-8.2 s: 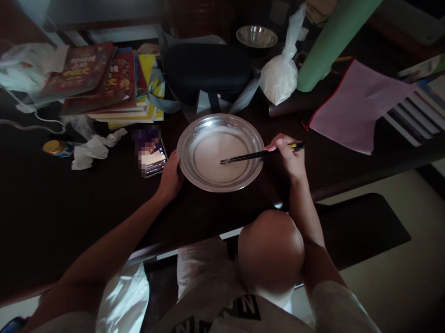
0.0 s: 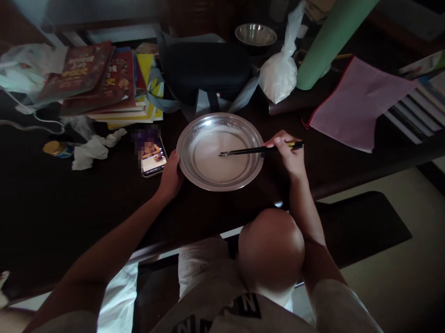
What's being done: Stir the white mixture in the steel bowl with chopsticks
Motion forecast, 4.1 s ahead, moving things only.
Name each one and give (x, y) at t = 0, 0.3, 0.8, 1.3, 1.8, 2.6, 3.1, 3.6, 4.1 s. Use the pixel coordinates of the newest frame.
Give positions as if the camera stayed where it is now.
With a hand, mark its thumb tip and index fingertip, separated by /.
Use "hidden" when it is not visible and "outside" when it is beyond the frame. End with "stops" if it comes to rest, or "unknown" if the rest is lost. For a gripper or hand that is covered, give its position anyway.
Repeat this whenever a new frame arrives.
left hand: (190, 157)/(188, 158) (192, 159)/(191, 157) (191, 156)/(190, 157) (194, 160)/(190, 159) (177, 155)/(178, 158) (176, 151)/(179, 154) (177, 148)/(184, 165) (175, 148)/(184, 163) (180, 149)/(180, 166)

